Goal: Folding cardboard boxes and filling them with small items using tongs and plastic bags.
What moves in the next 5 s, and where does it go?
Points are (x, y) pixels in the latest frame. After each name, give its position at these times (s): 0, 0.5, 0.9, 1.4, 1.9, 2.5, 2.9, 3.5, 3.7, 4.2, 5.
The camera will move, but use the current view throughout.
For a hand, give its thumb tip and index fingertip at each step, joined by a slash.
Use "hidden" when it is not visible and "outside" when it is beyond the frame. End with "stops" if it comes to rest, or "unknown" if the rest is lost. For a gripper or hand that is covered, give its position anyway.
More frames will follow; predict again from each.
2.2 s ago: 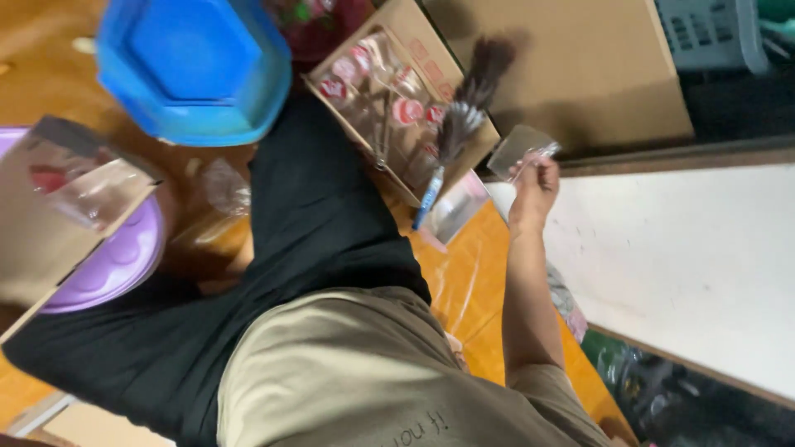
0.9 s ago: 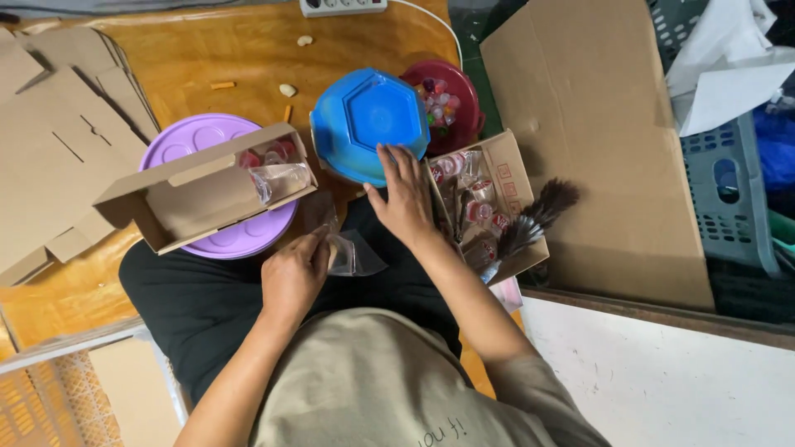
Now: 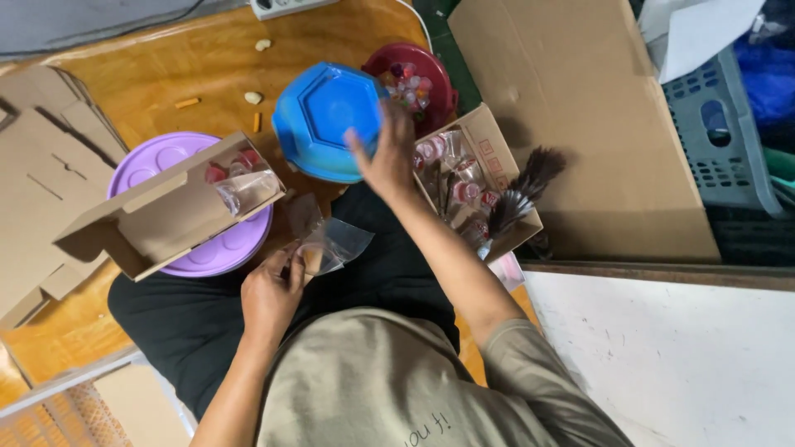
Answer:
blue hexagonal lid: (330, 120) (331, 122) (369, 96) (460, 141) (451, 143) stops
metal tongs: (445, 194) (445, 194) (445, 194) (445, 194) (448, 207) (492, 214) (515, 131) (372, 147) (420, 129) (535, 195) (506, 134)
feather duster with blue handle: (517, 201) (517, 201) (517, 201) (517, 201) (517, 201) (517, 201) (517, 201) (517, 201) (517, 201) (512, 205) (467, 178)
left hand: (300, 253)/(297, 253) (296, 257)/(293, 256) (294, 253)/(292, 250) (305, 248)/(303, 256) (308, 250)/(307, 254) (309, 245)/(303, 258) (314, 242)/(306, 260) (305, 247)/(303, 260) (303, 248)/(299, 262) (312, 252)/(305, 268) (305, 249)/(301, 268)
right hand: (345, 134)/(380, 98) (369, 112)/(386, 101) (421, 108)/(426, 111) (486, 164)/(491, 170) (445, 208)/(451, 210) (487, 233)/(509, 209) (535, 198)/(538, 174) (404, 175)/(383, 181) (428, 170)/(427, 174) (508, 228)/(513, 228) (495, 193)/(492, 187)

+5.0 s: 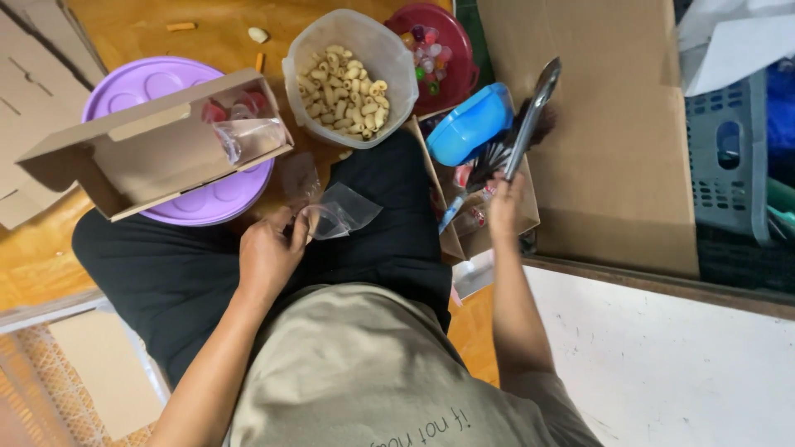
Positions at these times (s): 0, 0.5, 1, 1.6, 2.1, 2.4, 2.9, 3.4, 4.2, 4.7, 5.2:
small clear zip bag: (342, 211) (346, 105) (346, 84) (345, 91) (347, 99) (347, 100) (350, 94) (341, 93) (343, 93) stops
metal tongs: (530, 122) (414, 122) (387, 106) (401, 114) (407, 118) (400, 133) (406, 129) (439, 114) (397, 101) (422, 128) (418, 123)
feather duster with blue handle: (487, 161) (478, 147) stops
left hand: (307, 211)/(299, 231) (310, 115)/(306, 100) (323, 94)/(323, 86) (322, 94)/(320, 87) (335, 99)/(329, 100) (333, 95)/(326, 99) (339, 102)/(335, 99) (323, 95)/(318, 94) (343, 116)/(325, 97) (331, 95)/(321, 97) (343, 105)/(325, 98)
right hand: (502, 182)/(499, 175) (440, 152)/(447, 132) (403, 112)/(432, 129) (431, 137)/(433, 125) (443, 168)/(441, 140) (432, 181)/(432, 150) (437, 176)/(444, 145) (467, 160)/(475, 128) (435, 120)/(425, 106) (457, 164)/(445, 129) (452, 166)/(447, 131)

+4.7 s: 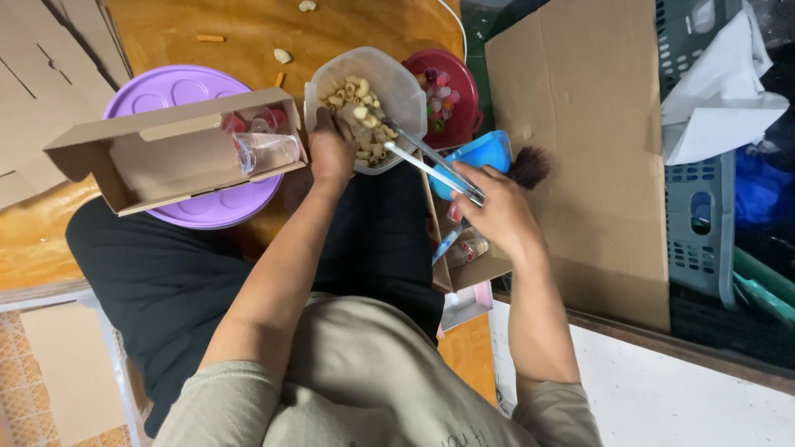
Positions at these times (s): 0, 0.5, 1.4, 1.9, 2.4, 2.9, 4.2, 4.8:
metal tongs: (430, 160) (426, 155) (395, 143) (420, 164) (422, 163) (399, 156) stops
right hand: (459, 198)/(452, 164) (454, 199)/(452, 166) (410, 167)/(415, 155) (447, 210)/(446, 182) (443, 204)/(446, 177) (420, 183)/(423, 165) (425, 196)/(430, 165) (424, 174)/(425, 160)

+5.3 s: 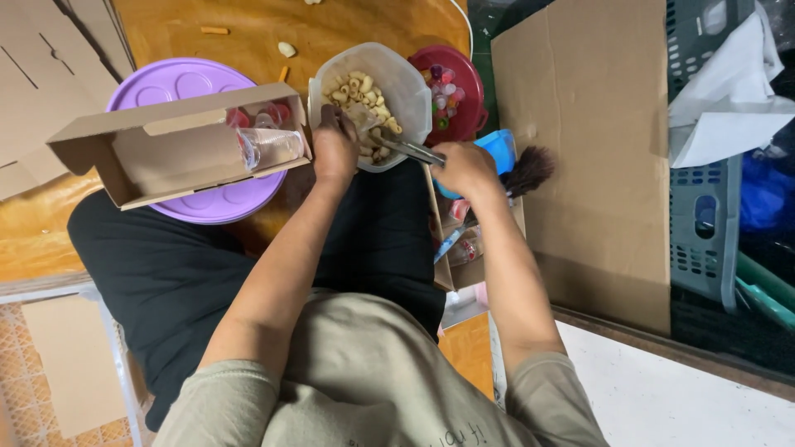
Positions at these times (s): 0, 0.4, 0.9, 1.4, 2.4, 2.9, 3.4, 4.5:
small clear zip bag: (360, 120) (358, 124) (356, 125) (373, 135) (364, 128) (371, 136) stops
metal tongs: (406, 148) (422, 150) (413, 160) (406, 126) (429, 175) (414, 133) (392, 127) (401, 119)
right hand: (432, 166)/(432, 153) (461, 198)/(461, 172) (441, 204)/(445, 178) (421, 155)/(428, 140) (455, 218)/(452, 189) (435, 165)/(437, 143) (412, 152)/(415, 134) (429, 156)/(431, 127)

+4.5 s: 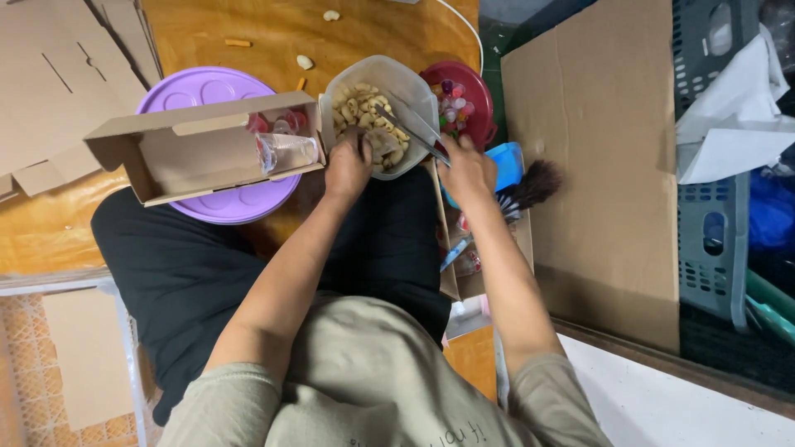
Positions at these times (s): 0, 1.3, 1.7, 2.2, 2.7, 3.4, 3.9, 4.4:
metal tongs: (412, 129) (394, 118) (422, 127) (446, 169) (400, 124) (408, 121) (441, 176) (448, 170)
right hand: (439, 165)/(441, 138) (422, 146)/(414, 123) (451, 161)/(450, 137) (474, 212)/(471, 180) (427, 158)/(425, 131) (436, 153)/(436, 130) (466, 216)/(466, 185) (468, 212)/(473, 181)

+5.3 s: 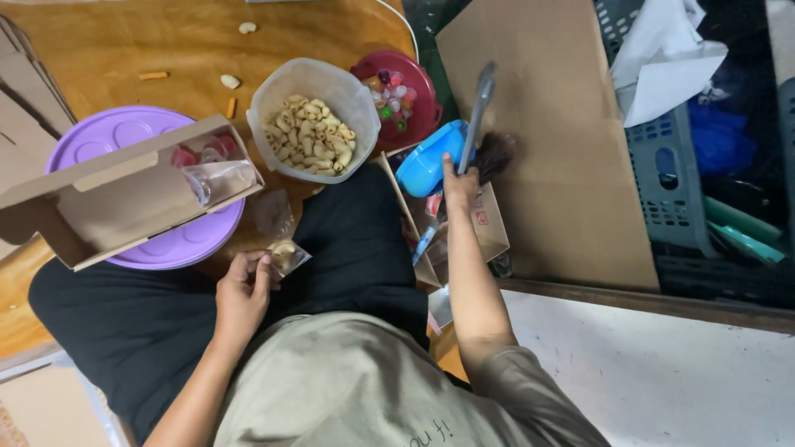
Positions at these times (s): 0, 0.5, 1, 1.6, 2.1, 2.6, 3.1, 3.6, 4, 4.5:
small clear zip bag: (286, 257) (280, 254) (272, 250) (269, 249) (267, 249) (272, 250) (278, 222) (228, 207) (200, 222) (203, 228)
blue hexagonal lid: (434, 159) (433, 149) (355, 126) (306, 119) (301, 117) (303, 127) stops
metal tongs: (476, 118) (493, 92) (297, 61) (211, 78) (206, 66) (248, 61) (301, 104) (220, 160) stops
left hand: (263, 259)/(269, 255) (261, 255)/(265, 252) (255, 251)/(260, 251) (253, 252)/(257, 250) (253, 252)/(256, 250) (256, 254)/(261, 251) (251, 227)/(260, 219) (188, 182)/(202, 195) (159, 200)/(176, 190) (147, 189)/(163, 196)
right hand: (446, 155)/(462, 170) (454, 144)/(471, 153) (341, 132)/(368, 110) (281, 135)/(297, 103) (270, 124)/(291, 92) (290, 111)/(324, 112) (333, 155)/(364, 136) (257, 204)/(256, 198) (230, 179)/(227, 174) (248, 164)/(235, 141)

